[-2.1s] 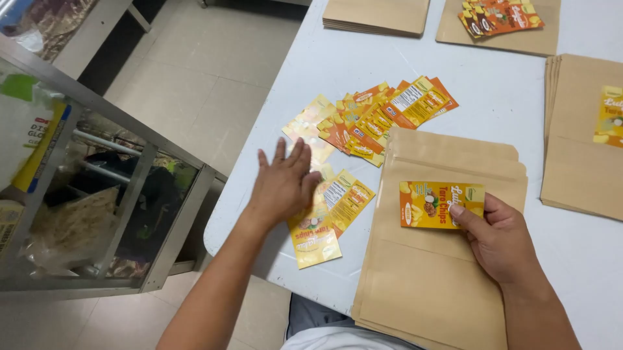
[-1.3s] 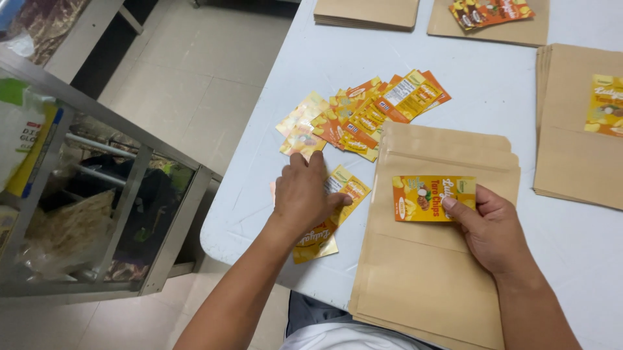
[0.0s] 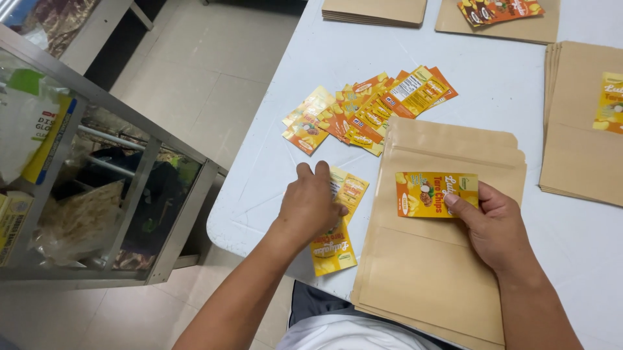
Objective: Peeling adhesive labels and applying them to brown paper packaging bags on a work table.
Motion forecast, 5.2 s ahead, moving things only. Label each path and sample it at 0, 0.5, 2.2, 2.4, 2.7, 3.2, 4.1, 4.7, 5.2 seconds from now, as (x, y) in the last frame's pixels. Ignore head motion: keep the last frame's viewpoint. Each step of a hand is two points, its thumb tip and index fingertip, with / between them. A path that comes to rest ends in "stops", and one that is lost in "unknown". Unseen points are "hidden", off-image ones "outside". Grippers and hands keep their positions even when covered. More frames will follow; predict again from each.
yellow taro chips label: (437, 194) (433, 188) (514, 148) (492, 179) (452, 234) (438, 232) (430, 235) (432, 233) (432, 225)
small stack of yellow labels: (336, 224) (302, 225) (289, 229) (325, 192) (340, 182) stops
left hand: (344, 210)/(324, 179) (286, 206)/(277, 184) (287, 261)/(300, 247) (304, 222)/(326, 217) (354, 207)/(366, 181) (444, 231)/(443, 224) (455, 236)/(437, 236) (458, 237)/(438, 237) (455, 231)/(434, 233)
right hand: (448, 197)/(444, 188) (443, 190)/(441, 186) (549, 128)/(527, 132) unknown

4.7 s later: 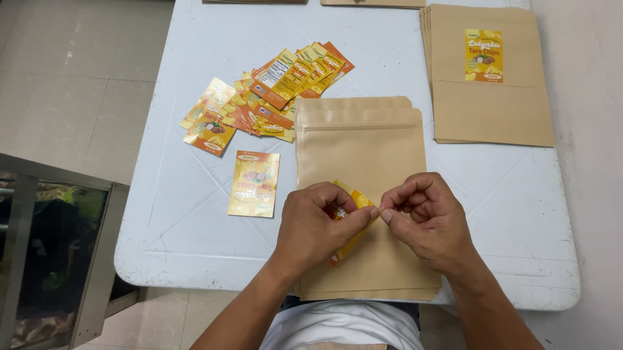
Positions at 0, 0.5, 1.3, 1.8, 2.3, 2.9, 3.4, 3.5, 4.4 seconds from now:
yellow taro chips label: (350, 212) (349, 204) (352, 198) (354, 196) (351, 198) (349, 197) (351, 196) (356, 195) (340, 187)
left hand: (371, 211)/(355, 214) (368, 206)/(351, 212) (370, 200)/(355, 209) (379, 200)/(364, 198) (378, 202)/(359, 192) (372, 201)/(352, 193) (371, 199)/(354, 184) (366, 199)/(356, 190) (373, 210)/(367, 214)
right hand: (386, 217)/(402, 195) (384, 213)/(398, 196) (386, 209)/(398, 194) (393, 208)/(412, 190) (392, 209)/(409, 192) (386, 207)/(400, 192) (390, 207)/(406, 192) (393, 206)/(410, 191) (384, 215)/(407, 203)

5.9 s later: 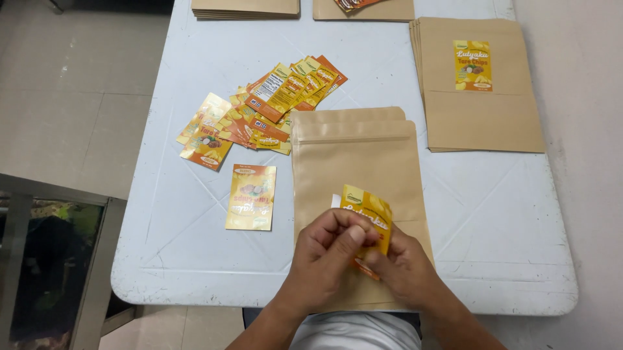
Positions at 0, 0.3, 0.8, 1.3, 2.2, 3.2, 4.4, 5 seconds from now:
yellow taro chips label: (368, 224) (373, 225) (359, 181) (357, 183) (357, 182) (357, 184) (348, 177) (353, 175)
white label backing paper: (336, 201) (338, 208) (330, 173) hidden hidden (330, 171) (342, 132) (397, 45)
left hand: (356, 228)/(359, 229) (363, 211)/(357, 209) (346, 185)/(326, 137) (349, 198)/(338, 185) (350, 197)/(343, 179) (352, 198)/(344, 183) (305, 136)/(309, 136) (318, 178)/(303, 156)
right hand: (378, 248)/(355, 230) (369, 228)/(365, 224) (368, 198)/(381, 199) (367, 201)/(384, 197) (368, 201)/(385, 198) (366, 150)/(391, 150) (334, 216)/(318, 187) (335, 208)/(323, 183)

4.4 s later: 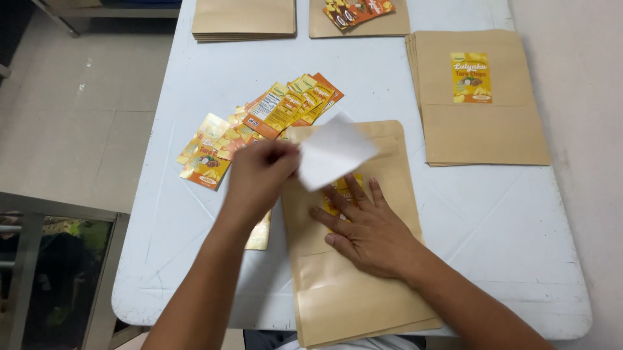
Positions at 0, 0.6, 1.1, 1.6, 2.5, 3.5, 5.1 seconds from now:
yellow taro chips label: (343, 196) (348, 194) (351, 202) (349, 206) (343, 201) (484, 168) (484, 168)
white label backing paper: (334, 153) (378, 64) stops
brown paper bag: (352, 226) (352, 226) (356, 223) (355, 232) (342, 230) (532, 206) (532, 206)
left hand: (296, 159)/(301, 158) (310, 201)/(296, 177) (320, 250)/(288, 239) (316, 248)/(293, 253) (304, 249)/(289, 226) (271, 243)/(261, 221) (287, 293)/(283, 260)
right hand: (329, 236)/(313, 207) (331, 229)/(319, 202) (406, 183)/(416, 166) (401, 220)/(421, 195) (405, 222)/(419, 201) (509, 191)/(508, 176) unknown

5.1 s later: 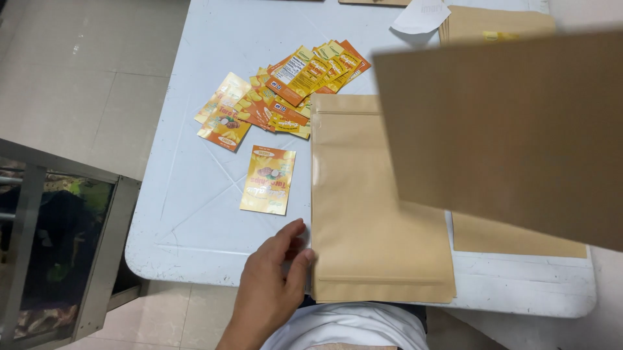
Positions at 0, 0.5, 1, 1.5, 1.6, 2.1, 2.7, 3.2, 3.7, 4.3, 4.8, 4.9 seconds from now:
stack of brown paper bags: hidden hidden (380, 195) (387, 225) (402, 245) (424, 137) (418, 144) (455, 159) (438, 164) (426, 154) (487, 166) (495, 167)
left hand: (309, 255)/(305, 224) (332, 287)/(356, 256) (322, 277)/(339, 278) (317, 280)/(305, 260) (317, 268)/(286, 233) (323, 144)/(318, 150) (312, 190)/(326, 197) (347, 219)/(335, 207) (337, 224)/(355, 209) (393, 223)/(396, 203) (478, 261)/(468, 200) (481, 246)/(474, 204)

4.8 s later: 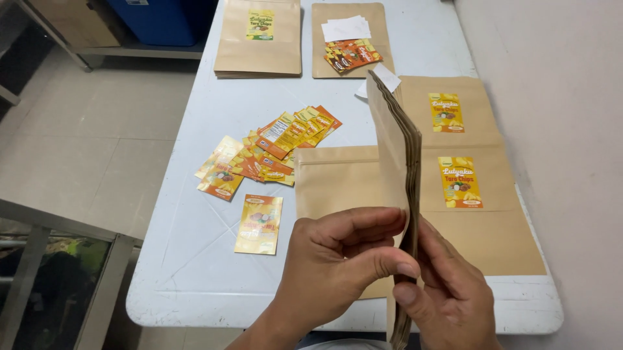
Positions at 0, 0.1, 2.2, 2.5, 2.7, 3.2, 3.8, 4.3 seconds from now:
stack of brown paper bags: (404, 190) (409, 191) hidden (520, 212) (455, 217) (403, 218) (338, 207) (380, 230)
brown paper bag: hidden hidden (360, 224) (336, 212) stops
left hand: (408, 258)/(400, 216) (410, 248)/(405, 219) (329, 216)/(313, 188) (315, 206)/(298, 181) (339, 209)/(349, 198) (337, 228)/(343, 213) (306, 222)/(320, 209) (399, 272)/(379, 209)
right hand: (398, 285)/(416, 215) (421, 275)/(427, 219) unknown

